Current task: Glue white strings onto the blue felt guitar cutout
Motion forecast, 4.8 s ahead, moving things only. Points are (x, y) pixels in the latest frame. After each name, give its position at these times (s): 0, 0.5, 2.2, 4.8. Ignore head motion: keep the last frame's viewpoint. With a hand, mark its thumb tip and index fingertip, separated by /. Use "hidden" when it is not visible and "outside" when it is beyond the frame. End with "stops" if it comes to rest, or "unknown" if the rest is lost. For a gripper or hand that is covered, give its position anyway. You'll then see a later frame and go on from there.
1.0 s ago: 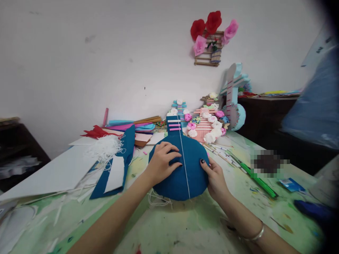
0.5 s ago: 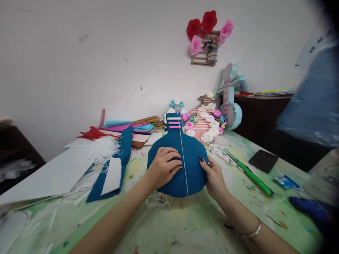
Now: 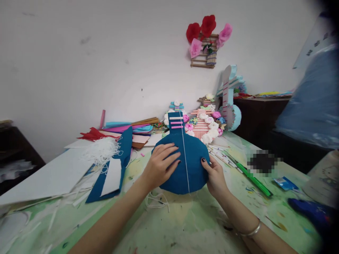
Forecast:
blue felt guitar cutout: (183, 161) (173, 169) (202, 184) (196, 187)
long white string: (156, 200) (156, 200) (144, 192) (128, 212)
left hand: (177, 161)/(182, 155) (158, 140)/(154, 126) (150, 169)/(152, 163) (160, 163)/(163, 163)
right hand: (201, 158)/(200, 151) (194, 164)/(192, 156) (212, 168)/(212, 164) (221, 233)/(211, 200)

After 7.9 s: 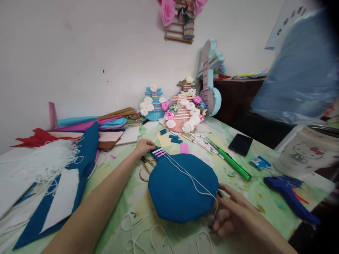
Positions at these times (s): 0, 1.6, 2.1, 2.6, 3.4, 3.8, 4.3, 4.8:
blue felt guitar cutout: (182, 185) (186, 205) (188, 205) (191, 197) (190, 185) (186, 182) stops
long white string: (204, 194) (180, 203) (187, 201) (190, 198) (188, 189) (181, 187) (180, 188) (177, 189)
left hand: (157, 148)/(156, 147) (122, 137)/(126, 134) (134, 145)/(133, 138) (126, 158)/(134, 144) (154, 168)/(141, 134) (148, 164)/(135, 134) (148, 162)/(137, 136) (149, 165)/(133, 138)

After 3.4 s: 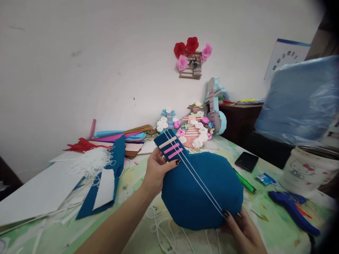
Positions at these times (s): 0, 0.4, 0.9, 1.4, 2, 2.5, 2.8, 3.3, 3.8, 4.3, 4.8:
blue felt guitar cutout: (200, 186) (196, 184) (195, 183) (194, 183) (182, 173) (163, 149) (164, 156) (169, 177) (170, 181) stops
long white string: (199, 183) (194, 181) (193, 181) (191, 181) (181, 233) (183, 243) (187, 243) (189, 250) outside outside outside
blue hot glue gun: (291, 207) (291, 207) (291, 207) (291, 207) (291, 207) (291, 207) (291, 207) (308, 216) (311, 247) outside outside
left hand: (181, 160)/(170, 143) (177, 158)/(168, 142) (177, 157)/(169, 143) (179, 158)/(168, 144) (170, 152)/(160, 141) (160, 155)/(160, 149) (178, 174)/(187, 177) (182, 207)/(190, 209) (182, 210)/(190, 211) (181, 211)/(190, 214) (183, 208)/(189, 211)
right hand: (225, 211)/(225, 192) (217, 205)/(219, 192) (214, 204)/(219, 190) (211, 203)/(216, 191) (215, 205)/(216, 193) (276, 212)/(283, 205) (287, 212)/(304, 211) (310, 224)/(312, 219) outside/(283, 248) outside outside

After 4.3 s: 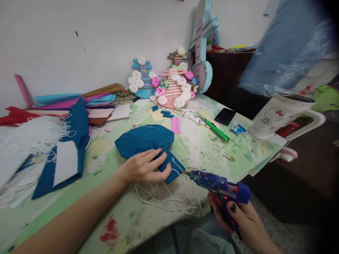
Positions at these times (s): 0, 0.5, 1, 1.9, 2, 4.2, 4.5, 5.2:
blue hot glue gun: (222, 190) (224, 191) (219, 192) (217, 194) (216, 194) (218, 180) (215, 179) (210, 169)
left hand: (160, 167)/(169, 169) (163, 165)/(168, 166) (163, 165)/(169, 167) (161, 163)/(168, 165) (162, 163)/(167, 166) (165, 161)/(172, 163) (166, 162)/(172, 163) (166, 164)/(172, 163)
right hand: (226, 199)/(210, 198) (226, 202)/(211, 194) (220, 205)/(209, 194) (216, 206)/(206, 207) (216, 207)/(207, 198) (191, 173)/(192, 171) (189, 173)/(192, 170) (189, 166)/(189, 165)

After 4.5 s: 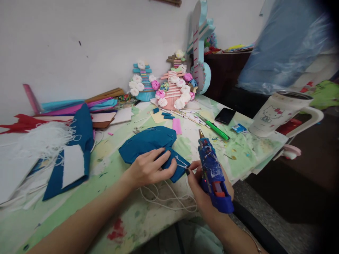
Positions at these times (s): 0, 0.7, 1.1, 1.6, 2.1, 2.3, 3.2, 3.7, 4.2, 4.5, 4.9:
blue hot glue gun: (213, 174) (213, 165) (222, 159) (253, 159) (229, 148) (222, 144) (181, 149) (178, 146) (174, 149) stops
left hand: (168, 162)/(174, 163) (169, 164)/(174, 163) (168, 164)/(173, 164) (168, 163)/(173, 163) (168, 164)/(172, 164) (168, 165)/(170, 164) (167, 171)/(172, 164) (168, 170)/(171, 170) (171, 171)/(176, 170) (172, 172)/(178, 170) (171, 171)/(179, 172)
right hand: (190, 172)/(193, 169) (190, 166)/(190, 165) (197, 161)/(199, 161) (213, 163)/(217, 165) unknown

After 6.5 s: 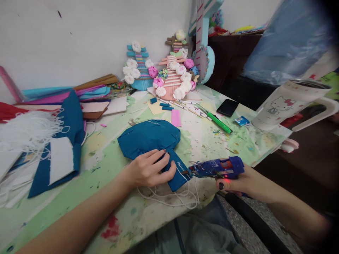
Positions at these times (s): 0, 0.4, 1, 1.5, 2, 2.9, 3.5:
blue felt guitar cutout: (152, 142) (152, 142) (152, 142) (152, 142) (152, 142) (129, 109) (149, 144)
long white string: (172, 196) (172, 196) (172, 196) (172, 196) (172, 196) (159, 199) (167, 187)
blue hot glue gun: (218, 170) (213, 166) (213, 166) (224, 170) (236, 170) hidden hidden
left hand: (169, 166)/(173, 166) (170, 167)/(173, 165) (170, 168)/(173, 165) (169, 167)/(174, 164) (168, 166)/(174, 165) (127, 119)/(130, 110) (130, 101)/(123, 87)
right hand: (214, 184)/(203, 176) (208, 177)/(197, 169) (208, 177)/(198, 170) (220, 185)/(207, 177) (226, 185)/(219, 175) unknown

